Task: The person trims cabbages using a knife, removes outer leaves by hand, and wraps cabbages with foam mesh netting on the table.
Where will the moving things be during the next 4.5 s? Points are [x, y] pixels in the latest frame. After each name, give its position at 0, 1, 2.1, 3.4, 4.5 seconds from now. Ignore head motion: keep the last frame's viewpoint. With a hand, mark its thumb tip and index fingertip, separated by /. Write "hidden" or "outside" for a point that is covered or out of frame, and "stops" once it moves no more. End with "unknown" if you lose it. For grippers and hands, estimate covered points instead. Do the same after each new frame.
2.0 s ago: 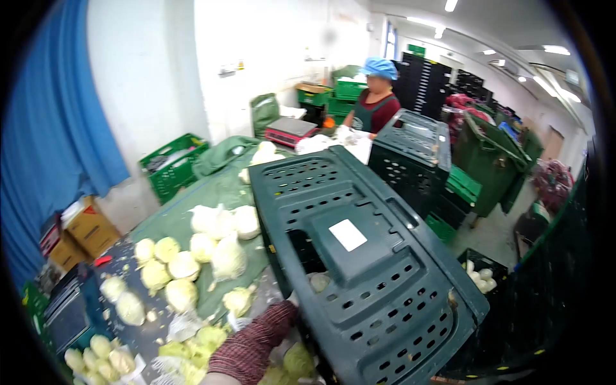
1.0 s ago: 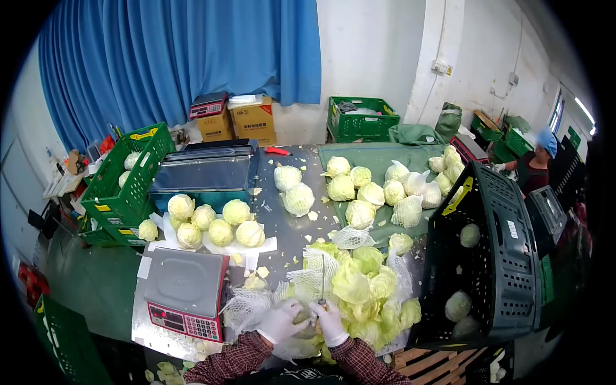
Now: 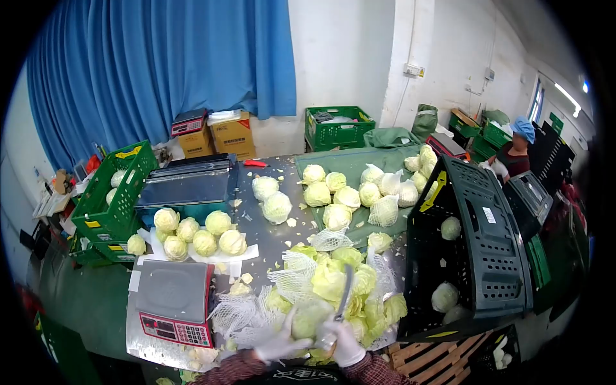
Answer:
curved knife with yellow handle: [342, 303] [305, 289] [379, 273] [324, 317] [336, 289]
pale green cabbage: [312, 322] [288, 311] [306, 328] [307, 313] [315, 313]
white foam mesh net: [306, 327] [284, 319] [355, 306] [386, 269] [386, 269]
left hand: [296, 333]/[296, 313] [278, 321]/[275, 285] [279, 311]/[278, 305] [318, 321]/[295, 296] [318, 331]/[307, 290]
right hand: [326, 323]/[333, 326] [300, 305]/[313, 288] [365, 288]/[355, 287] [329, 326]/[333, 324] [340, 303]/[336, 303]

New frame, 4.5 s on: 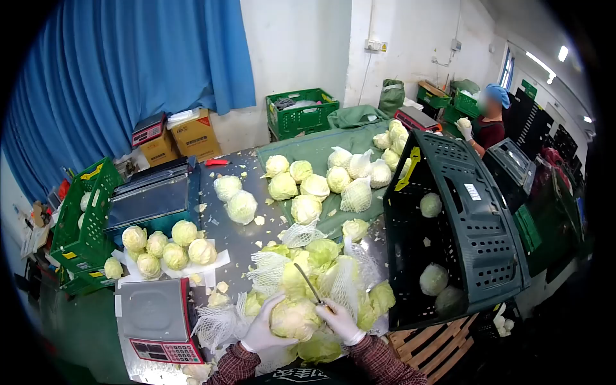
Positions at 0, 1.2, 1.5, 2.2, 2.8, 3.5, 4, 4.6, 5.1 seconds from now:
curved knife with yellow handle: [313, 291] [316, 303] [344, 283] [304, 303] [311, 291] [322, 296] [309, 312] [348, 279] [334, 283]
pale green cabbage: [294, 320] [317, 317] [300, 319] [290, 314] [281, 314] [292, 311] [304, 306] [306, 306] [282, 312]
green outer cabbage leaf: hidden hidden hidden hidden hidden hidden [325, 291] [350, 263] [350, 267]
left hand: [299, 339]/[280, 297] [323, 334]/[298, 301] [307, 338]/[282, 303] [303, 328]/[260, 286] [245, 332]/[269, 298] [309, 326]/[277, 300] [313, 322]/[286, 290] [315, 326]/[285, 298] [287, 327]/[268, 295]
right hand: [318, 306]/[315, 305] [325, 317]/[334, 300] [332, 295]/[342, 283] [315, 329]/[318, 305] [314, 319]/[313, 297] [322, 313]/[322, 305] [322, 324]/[325, 310] [323, 304]/[334, 283] [325, 295]/[331, 289]

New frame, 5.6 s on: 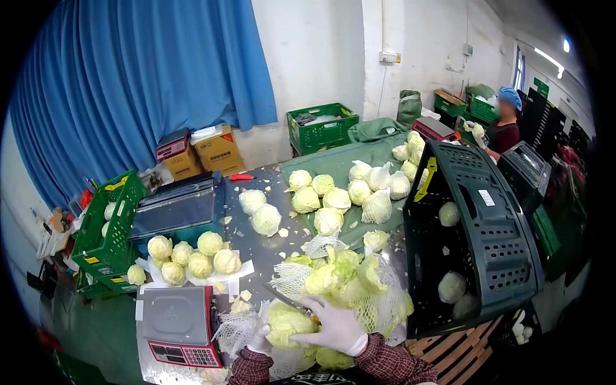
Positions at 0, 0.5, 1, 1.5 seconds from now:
curved knife with yellow handle: [294, 305] [330, 283] [305, 302] [264, 376]
pale green cabbage: [289, 324] [281, 323] [286, 307] [277, 294]
left hand: [268, 328]/[279, 301] [289, 328]/[287, 306] [264, 305]/[280, 296] [253, 298]/[272, 284]
right hand: [297, 335]/[306, 300] [331, 308]/[339, 292] [300, 325]/[313, 309] [279, 374]/[275, 363]

